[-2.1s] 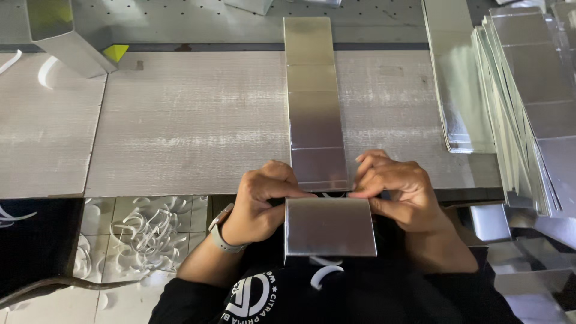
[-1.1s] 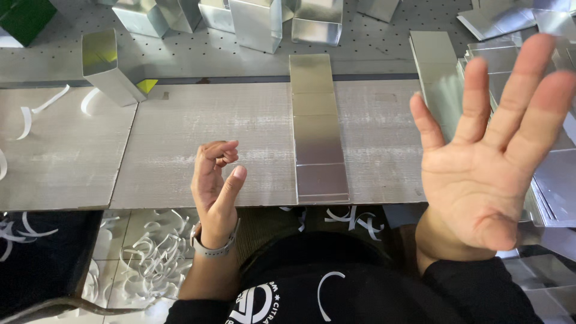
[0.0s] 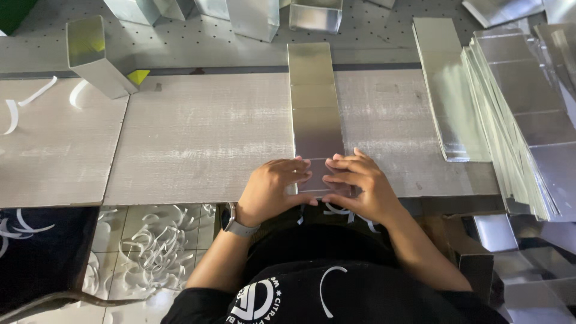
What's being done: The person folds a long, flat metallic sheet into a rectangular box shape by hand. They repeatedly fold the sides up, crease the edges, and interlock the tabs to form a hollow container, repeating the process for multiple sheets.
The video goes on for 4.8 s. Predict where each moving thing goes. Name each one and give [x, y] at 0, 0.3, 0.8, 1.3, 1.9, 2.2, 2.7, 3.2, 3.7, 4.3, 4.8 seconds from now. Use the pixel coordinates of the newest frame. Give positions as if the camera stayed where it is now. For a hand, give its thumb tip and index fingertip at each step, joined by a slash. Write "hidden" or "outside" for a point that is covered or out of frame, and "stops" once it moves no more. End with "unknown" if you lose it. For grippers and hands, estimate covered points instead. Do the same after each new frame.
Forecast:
creased silver sheet: [316, 117] [316, 116] [316, 117] [319, 131] [315, 152] [319, 157] [323, 144] [330, 140] [285, 162] [316, 197] [352, 175]
white tape backing strip: hidden hidden hidden [327, 167] [344, 191] [341, 182] hidden hidden hidden hidden hidden
left hand: [318, 202]/[310, 177] [318, 197]/[311, 178] [314, 190]/[311, 187] [312, 184]/[308, 160] [302, 210]/[315, 199] [300, 198]/[297, 183] [305, 168]/[293, 170] [316, 173]/[303, 140] [311, 175]/[298, 167] [308, 163]/[302, 154] [285, 246]/[283, 145]
right hand: [323, 200]/[325, 180] [326, 197]/[328, 182] [325, 204]/[327, 154] [335, 184]/[344, 186] [336, 171]/[334, 164] [338, 194]/[341, 183] [318, 192]/[337, 138] [346, 178]/[385, 137] [341, 179]/[342, 149] [307, 206]/[309, 188] [392, 131]/[395, 139]

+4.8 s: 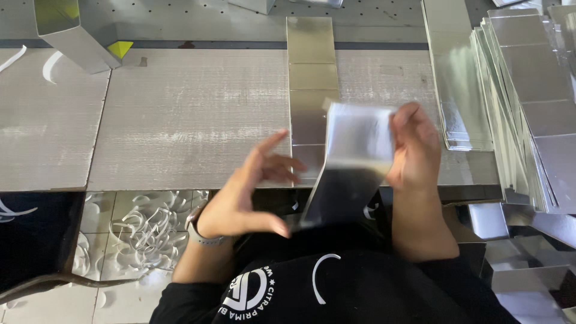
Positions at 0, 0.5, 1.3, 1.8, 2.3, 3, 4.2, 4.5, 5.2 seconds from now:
creased silver sheet: [353, 162] [308, 136] [325, 121] [322, 120] [351, 125] [285, 98] [279, 94] [278, 96] [282, 92]
left hand: [285, 239]/[283, 129] [299, 150]/[282, 118] [307, 152]/[300, 132] [308, 157]/[303, 150] [293, 219]/[297, 161] [301, 165]/[300, 166] [330, 167]/[329, 160] [331, 165]/[329, 158] [329, 169]/[327, 165]
right hand: [398, 117]/[401, 125] [335, 173]/[349, 132] [342, 150]/[354, 122] [353, 150]/[351, 137] [411, 121]/[418, 107] [410, 107]/[423, 91] [332, 166]/[329, 159] [331, 163]/[330, 154] [333, 169]/[331, 161]

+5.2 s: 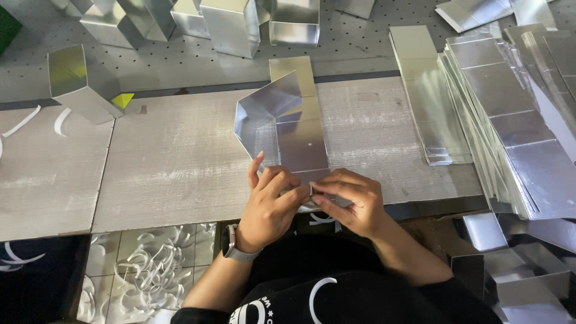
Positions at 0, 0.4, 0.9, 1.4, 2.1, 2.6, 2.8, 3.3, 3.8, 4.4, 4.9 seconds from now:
creased silver sheet: [263, 131] [263, 131] [257, 131] [251, 152] [308, 186] [305, 179] [306, 165] [303, 133] stops
white tape backing strip: [311, 189] [313, 191] [315, 184] [398, 197] [374, 254] stops
left hand: [311, 196]/[310, 192] [314, 195]/[314, 189] [312, 189]/[315, 186] [234, 198]/[236, 186] [253, 253]/[233, 150] [299, 232]/[281, 143] [302, 217]/[286, 126] [289, 175]/[270, 96] [292, 166]/[286, 110] stops
right hand: [314, 195]/[311, 188] [316, 189]/[313, 185] [315, 187]/[319, 186] [423, 194]/[416, 197] [371, 205]/[369, 143] [330, 229]/[325, 168] [319, 209]/[316, 160] [322, 176]/[324, 133] [313, 178]/[308, 144] [308, 175]/[306, 143] [305, 174]/[303, 142]

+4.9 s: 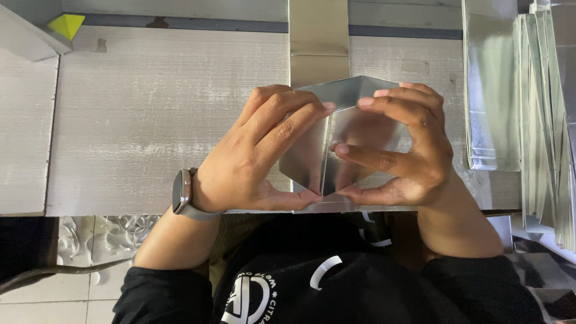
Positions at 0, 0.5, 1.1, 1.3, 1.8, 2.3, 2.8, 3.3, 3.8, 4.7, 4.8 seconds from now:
creased silver sheet: [340, 135] [341, 135] [344, 163] [352, 169] [316, 223] hidden hidden hidden hidden hidden hidden
creased silver sheet: [319, 50] [319, 50] [319, 50] [319, 50] [319, 50] [318, 105] [321, 103] [319, 99] [320, 104] [326, 100] [329, 88]
white tape backing strip: hidden hidden hidden hidden hidden hidden hidden hidden [351, 196] [341, 160] [344, 165]
left hand: [328, 196]/[326, 108] [332, 200]/[326, 106] [274, 121]/[304, 103] [306, 154]/[323, 117] [254, 150]/[296, 95] [314, 202]/[322, 169] [306, 225]/[310, 174] [307, 195]/[306, 171] [325, 204]/[320, 191] [305, 169]/[299, 154] [302, 169]/[302, 158]
right hand: [333, 193]/[339, 150] [336, 194]/[339, 148] [384, 149]/[398, 138] [388, 142]/[398, 141] [349, 228]/[321, 189] [317, 213]/[314, 186] [320, 219]/[328, 186] [324, 199]/[326, 186] [339, 189]/[340, 161] [323, 189]/[359, 111] [334, 171]/[344, 124]

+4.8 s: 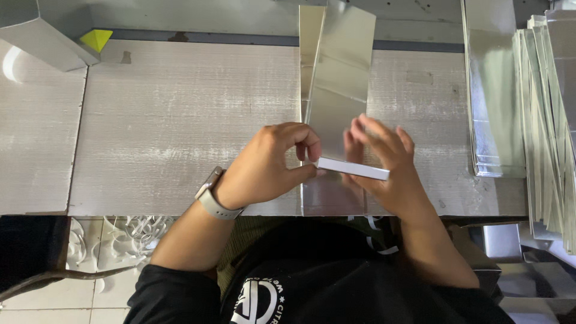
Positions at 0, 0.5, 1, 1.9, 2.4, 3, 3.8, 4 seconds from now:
creased silver sheet: [340, 95] [338, 133] [345, 113] [349, 87] [346, 67] [367, 70] [273, 45] [276, 41]
white tape backing strip: [353, 168] [361, 210] hidden hidden hidden [313, 118] [359, 117] [357, 117]
left hand: [313, 171]/[313, 160] [303, 161]/[311, 137] [322, 158]/[301, 159] [326, 103]/[323, 59] [320, 116]/[309, 45] [319, 145]/[297, 90] [333, 119]/[344, 128] [335, 128]/[345, 129]
right hand: [342, 175]/[352, 130] [354, 170]/[359, 143] [346, 157]/[352, 159] [364, 112]/[383, 64] [404, 90]/[427, 65] [456, 40]/[438, 52] [362, 126]/[358, 123] [356, 127]/[357, 127]

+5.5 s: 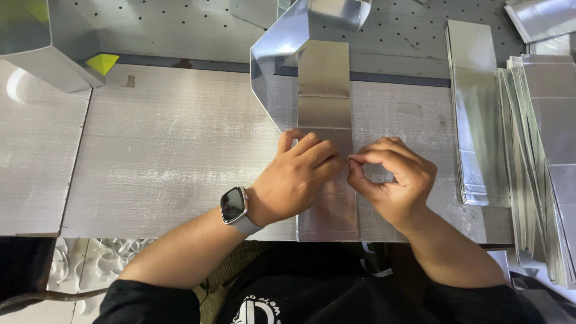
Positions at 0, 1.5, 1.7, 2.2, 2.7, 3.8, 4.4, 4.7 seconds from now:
creased silver sheet: [273, 79] [291, 139] [297, 142] [382, 150] [353, 162] [352, 156] stops
white tape backing strip: [349, 159] [376, 197] [376, 197] [376, 197] hidden hidden hidden hidden
left hand: [334, 166]/[338, 168] [230, 142]/[221, 157] [285, 247]/[214, 147] [323, 226]/[305, 92] [335, 228]/[338, 123] [341, 221]/[341, 125] stops
right hand: [345, 160]/[353, 159] [432, 127]/[426, 106] [422, 136]/[451, 75] [419, 231]/[455, 118] [359, 218]/[360, 162] [350, 205]/[351, 154] [349, 199]/[351, 154] [347, 201]/[353, 156]

